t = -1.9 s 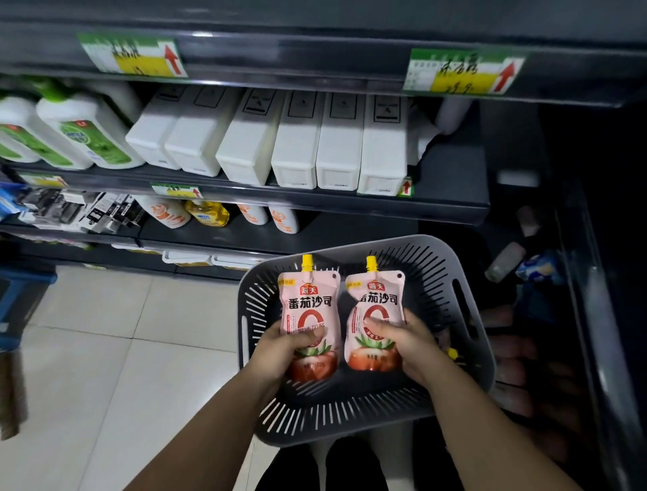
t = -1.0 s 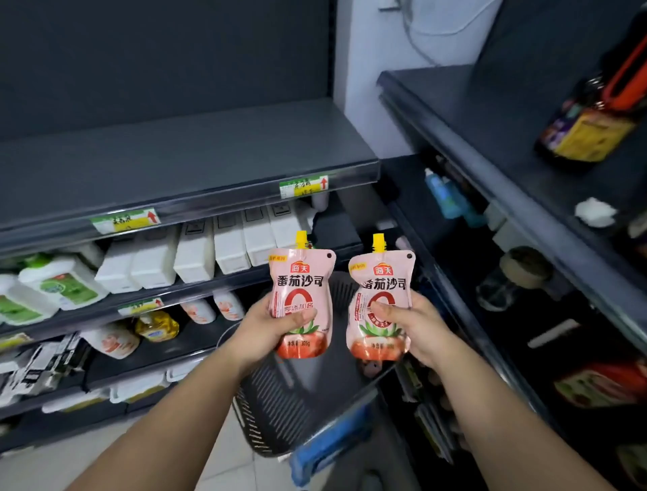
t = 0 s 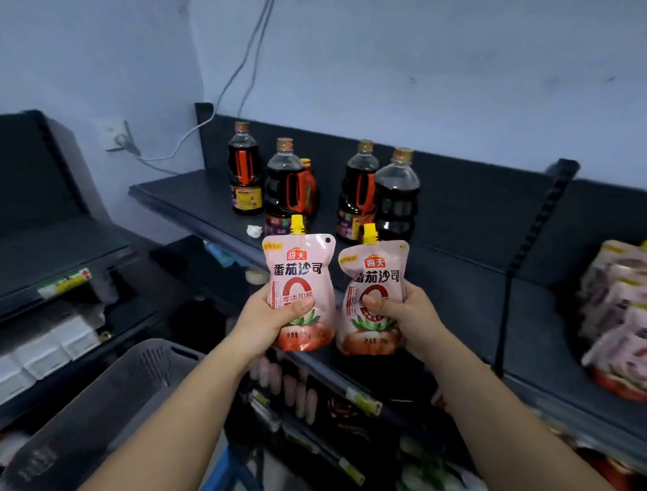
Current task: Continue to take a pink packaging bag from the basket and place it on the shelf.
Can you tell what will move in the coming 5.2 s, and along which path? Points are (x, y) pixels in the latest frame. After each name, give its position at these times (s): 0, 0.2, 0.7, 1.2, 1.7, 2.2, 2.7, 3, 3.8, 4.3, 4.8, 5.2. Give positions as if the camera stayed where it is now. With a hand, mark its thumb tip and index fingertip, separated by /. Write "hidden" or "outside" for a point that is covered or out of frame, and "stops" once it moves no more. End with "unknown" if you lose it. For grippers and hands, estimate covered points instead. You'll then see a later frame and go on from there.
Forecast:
pink ketchup pouch with yellow cap: (300, 292) (355, 291) (473, 296) outside outside outside outside outside outside outside stops
pink ketchup pouch with yellow cap: (372, 297) (436, 304) (606, 345) outside hidden hidden outside outside outside outside outside outside
left hand: (312, 303)/(307, 287) (371, 304)/(365, 286) (488, 323)/(482, 298) outside unknown
right hand: (363, 302)/(362, 288) (421, 307)/(422, 289) (576, 345)/(587, 327) outside unknown

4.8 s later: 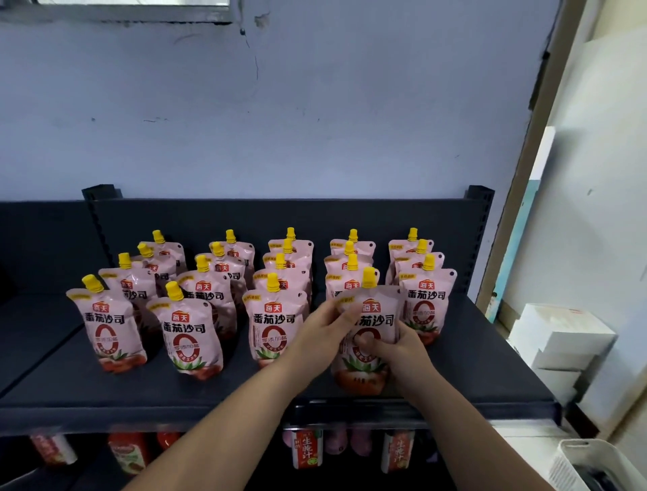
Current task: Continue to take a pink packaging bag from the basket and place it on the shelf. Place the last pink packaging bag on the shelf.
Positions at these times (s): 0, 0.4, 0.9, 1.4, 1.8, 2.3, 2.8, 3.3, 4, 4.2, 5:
pink ketchup pouch with yellow cap: (366, 338) (372, 332) (365, 334) (360, 334) (359, 335) (357, 332) (354, 333) (355, 333) hidden hidden hidden
left hand: (362, 305)/(367, 302) (349, 278)/(366, 292) (358, 303)/(362, 302) (355, 368)/(350, 333) (354, 367)/(345, 330) (349, 367)/(343, 336) (345, 371)/(334, 345) (320, 411)/(306, 355) outside outside unknown
right hand: (353, 341)/(355, 321) (362, 348)/(363, 318) (366, 351)/(368, 325) (367, 332)/(366, 323) (382, 290)/(368, 296) (368, 372)/(371, 353) (359, 367)/(367, 350) (384, 398)/(396, 371) outside outside outside

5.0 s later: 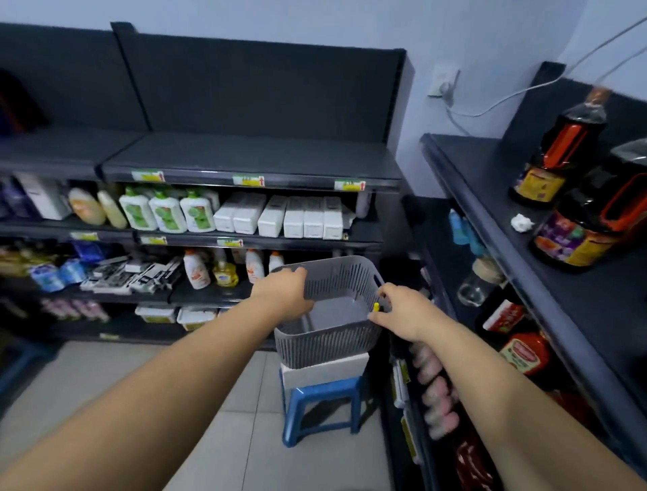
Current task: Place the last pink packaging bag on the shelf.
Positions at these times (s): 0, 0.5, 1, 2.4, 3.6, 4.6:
pink ketchup pouch with yellow cap: (375, 310) (375, 310) (365, 305) (350, 216) outside hidden
left hand: (312, 301)/(300, 278) (315, 282)/(308, 272) (325, 295)/(320, 285) (342, 239)/(347, 236) outside unknown
right hand: (366, 313)/(376, 296) (359, 285)/(363, 278) (376, 295)/(374, 296) (361, 187)/(362, 178) outside unknown

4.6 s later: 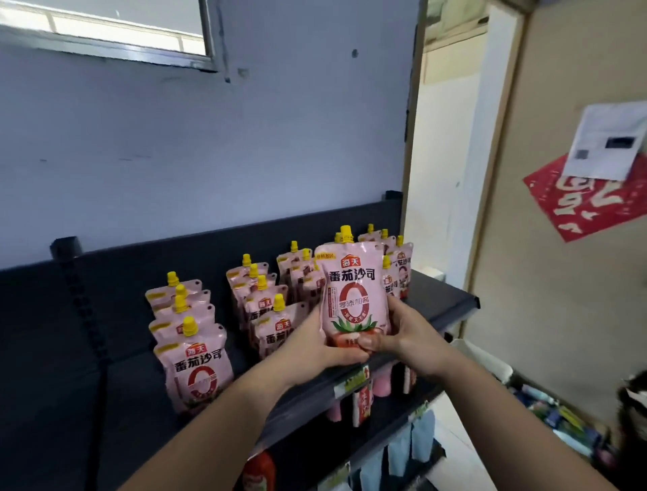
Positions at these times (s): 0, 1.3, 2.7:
pink ketchup pouch with yellow cap: (353, 295) (427, 273) (415, 283)
left hand: (368, 358)/(356, 301) (446, 300)/(425, 279) (432, 306)/(409, 291)
right hand: (358, 343)/(358, 298) (438, 292)/(430, 275) (426, 302)/(419, 287)

